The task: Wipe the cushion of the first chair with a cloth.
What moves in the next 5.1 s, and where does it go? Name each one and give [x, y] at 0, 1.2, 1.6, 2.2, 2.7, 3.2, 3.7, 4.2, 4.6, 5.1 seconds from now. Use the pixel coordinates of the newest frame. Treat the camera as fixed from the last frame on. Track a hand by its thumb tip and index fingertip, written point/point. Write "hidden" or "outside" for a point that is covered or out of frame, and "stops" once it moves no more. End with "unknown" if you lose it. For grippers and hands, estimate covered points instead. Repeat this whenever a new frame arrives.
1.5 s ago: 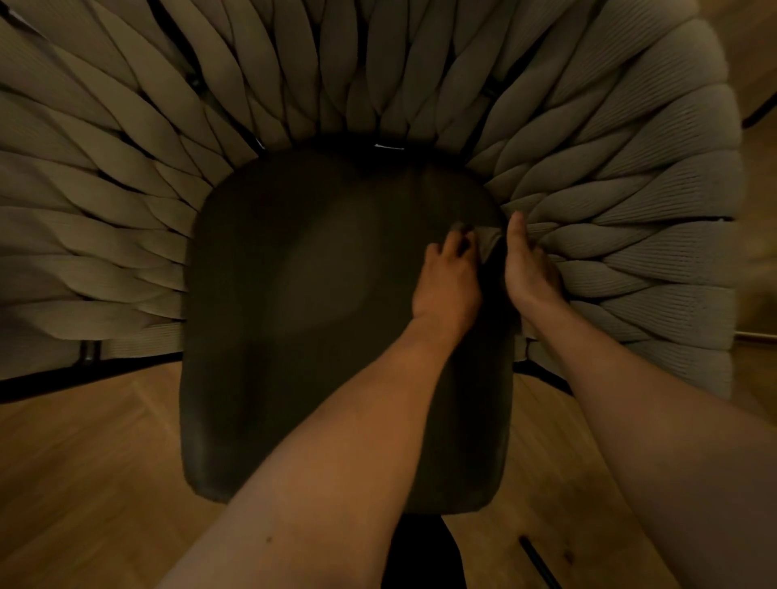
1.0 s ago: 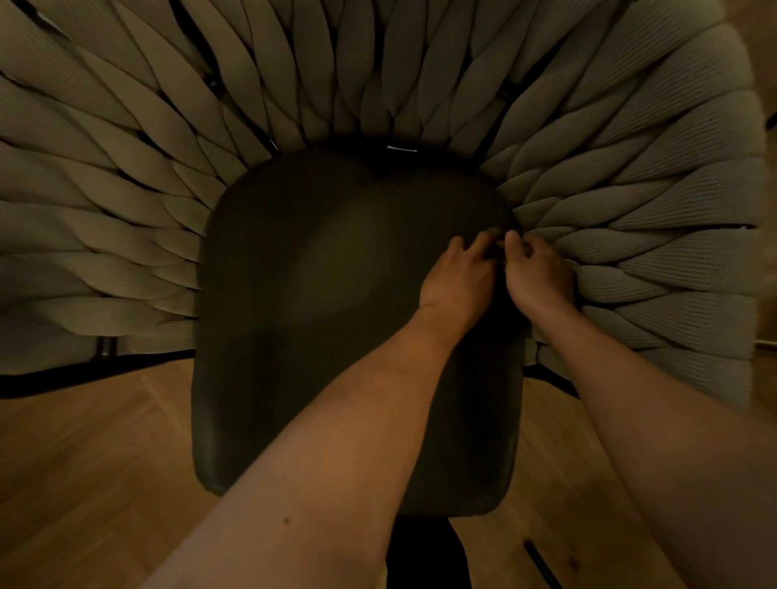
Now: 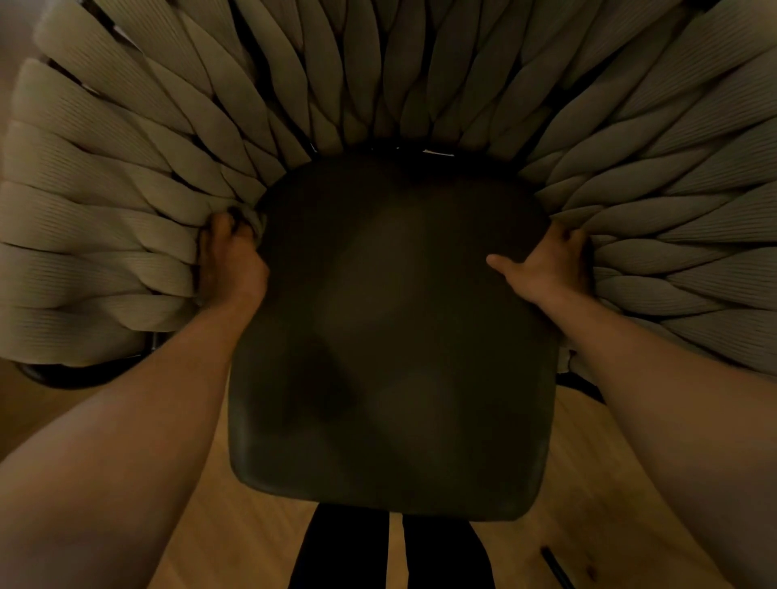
small grey cloth: [248, 220] [556, 235] [451, 213] [274, 201] [355, 192] [532, 206] [503, 185] [369, 159] [271, 193] [337, 387]
left hand: [262, 241]/[254, 233] [546, 257]/[557, 227] [437, 237]/[446, 212] [277, 217]/[274, 198] [341, 216]/[345, 187] [510, 229]/[519, 187] [476, 220]/[486, 186] [348, 180]/[356, 164] [277, 206]/[270, 191] [340, 389]/[342, 362]
right hand: [492, 254]/[556, 218] [551, 271]/[541, 234] [491, 227]/[543, 193] [473, 235]/[537, 195] [506, 219]/[547, 196] [537, 247]/[546, 216] [469, 249]/[528, 198] [459, 246]/[530, 187] [467, 242]/[542, 195] [432, 398]/[443, 373]

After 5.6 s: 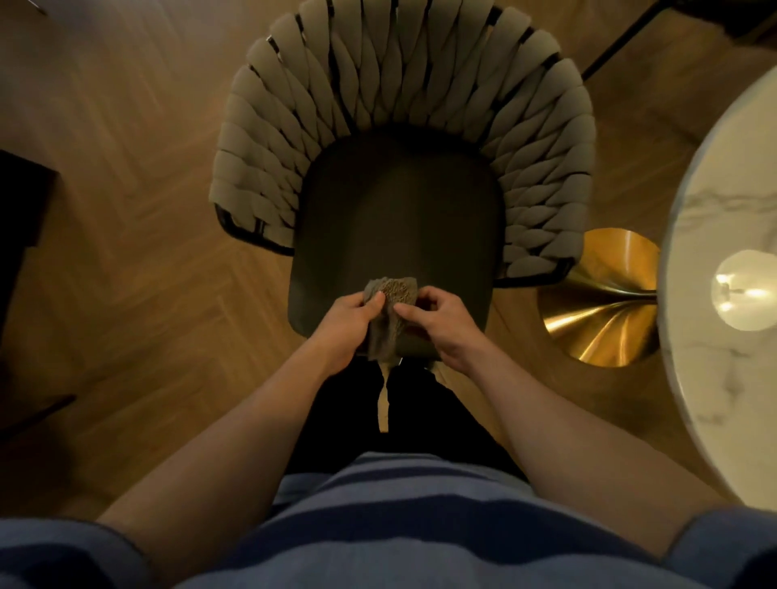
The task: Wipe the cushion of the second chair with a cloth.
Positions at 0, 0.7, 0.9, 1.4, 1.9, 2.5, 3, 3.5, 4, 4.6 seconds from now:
small grey cloth: [388, 313] [197, 357] [86, 358] [41, 286] [33, 112] outside outside outside outside outside
left hand: [381, 294]/[395, 301] [181, 335]/[179, 335] [74, 325]/[74, 326] outside [14, 66]/[17, 74] outside outside outside outside outside
right hand: [394, 307]/[397, 301] [203, 344]/[201, 334] [131, 334]/[131, 339] [93, 252]/[27, 265] [37, 53]/[28, 81] outside outside outside outside outside

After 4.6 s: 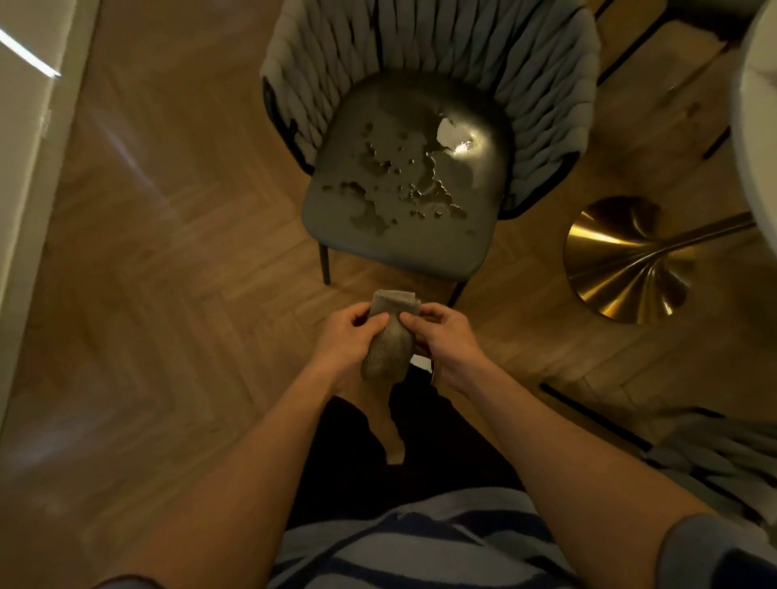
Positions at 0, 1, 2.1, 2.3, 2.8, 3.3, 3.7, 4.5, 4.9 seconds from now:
small grey cloth: [390, 334] [307, 221] [468, 272] [469, 271] [386, 245] [302, 221] [308, 213] [416, 243] [480, 259]
left hand: [385, 316]/[393, 307] [308, 227]/[309, 229] [466, 281]/[468, 278] [472, 279]/[471, 279] [380, 250]/[380, 244] [296, 218]/[294, 215] [310, 222]/[307, 212] [418, 253]/[417, 243] [480, 275]/[483, 267]
right hand: [400, 316]/[401, 314] [471, 258]/[478, 266] [481, 256]/[467, 266] [480, 255]/[469, 266] [455, 253]/[480, 253] [453, 254]/[485, 253] [456, 252]/[481, 252] [495, 242]/[484, 251] [495, 242]/[476, 256]

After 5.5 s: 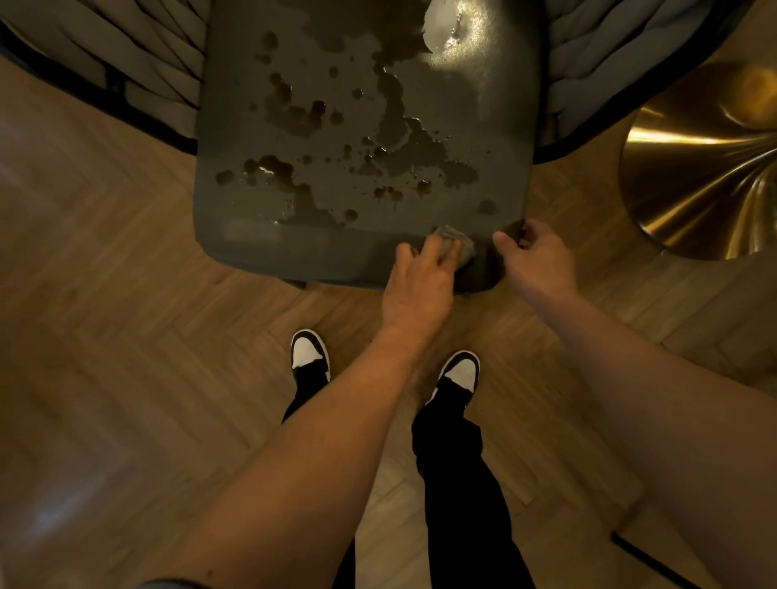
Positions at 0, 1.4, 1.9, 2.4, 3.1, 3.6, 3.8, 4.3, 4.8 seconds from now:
small grey cloth: [453, 244] [287, 212] [458, 230] [501, 226] [329, 203] [226, 194] [169, 191] [264, 187] [406, 198]
left hand: [443, 265]/[454, 229] [288, 241]/[291, 216] [464, 252]/[465, 219] [513, 250]/[517, 236] [323, 228]/[329, 194] [222, 220]/[222, 192] [169, 212]/[166, 198] [266, 210]/[268, 185] [416, 221]/[412, 187]
right hand: [498, 231]/[509, 225] [531, 187]/[520, 210] [553, 190]/[516, 223] [529, 203]/[508, 227] [474, 219]/[516, 206] [473, 218]/[520, 202] [475, 219]/[520, 203] [509, 184]/[510, 203] [547, 164]/[517, 207]

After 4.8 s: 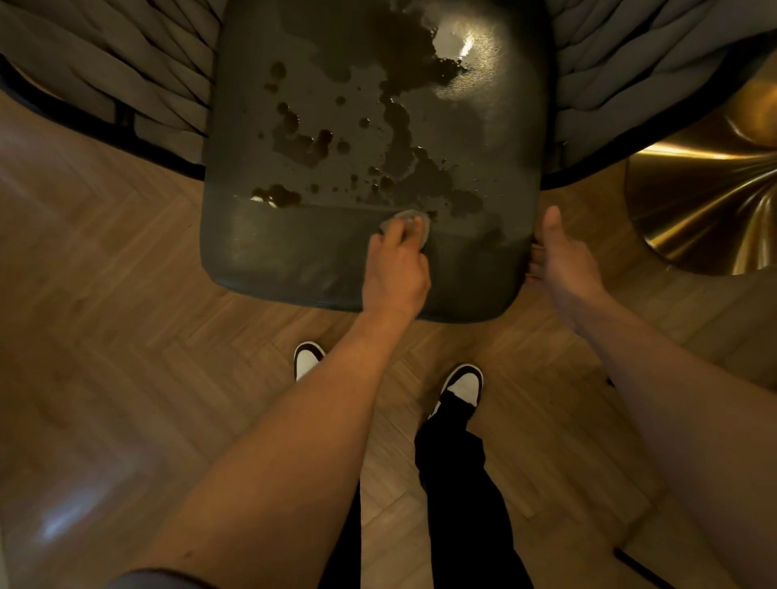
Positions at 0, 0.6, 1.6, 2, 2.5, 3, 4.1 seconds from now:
small grey cloth: [408, 226] [507, 235] [268, 194] [172, 180] [274, 183] [438, 201] [349, 179]
left hand: [418, 249]/[415, 214] [521, 261]/[521, 242] [257, 215]/[260, 186] [174, 203]/[167, 178] [277, 206]/[276, 179] [447, 228]/[445, 193] [337, 199]/[344, 167]
right hand: [550, 198]/[520, 234] [543, 210]/[515, 246] [472, 225]/[514, 213] [473, 226]/[517, 216] [545, 183]/[532, 223] [556, 184]/[521, 215] [482, 188]/[522, 188]

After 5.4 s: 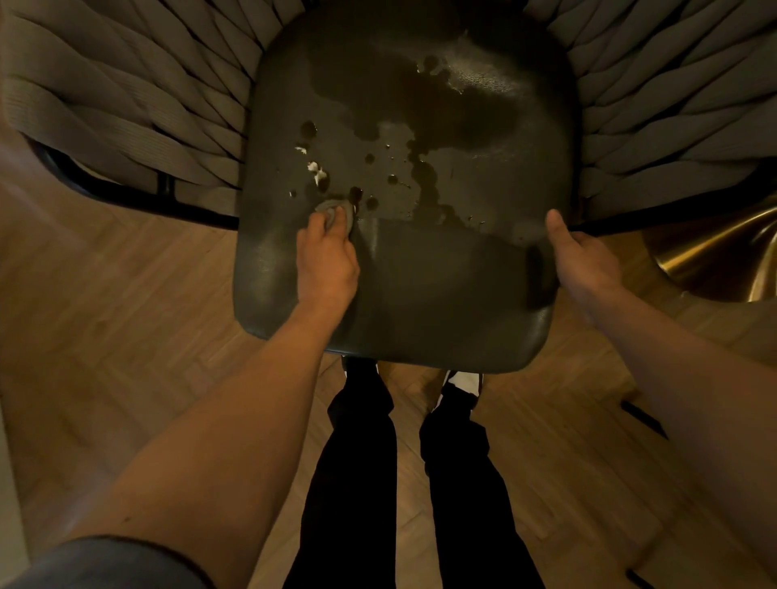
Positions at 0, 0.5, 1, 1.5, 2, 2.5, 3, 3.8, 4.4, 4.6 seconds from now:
small grey cloth: [335, 215] [500, 231] [525, 232] [385, 207] [242, 194] [275, 184] [425, 193] [526, 207] [333, 168] [273, 160]
left hand: [343, 237]/[338, 209] [505, 257]/[507, 222] [526, 260]/[534, 231] [376, 231]/[386, 197] [239, 225]/[236, 192] [277, 207]/[274, 183] [425, 220]/[424, 186] [520, 231]/[528, 198] [317, 193]/[323, 157] [260, 191]/[264, 153]
right hand: [556, 210]/[554, 235] [589, 198]/[548, 240] [546, 215]/[539, 233] [515, 215]/[553, 210] [515, 212]/[553, 208] [567, 176]/[562, 203] [580, 165]/[560, 203] [543, 199]/[553, 199] [501, 192]/[561, 178] [501, 195]/[562, 181]

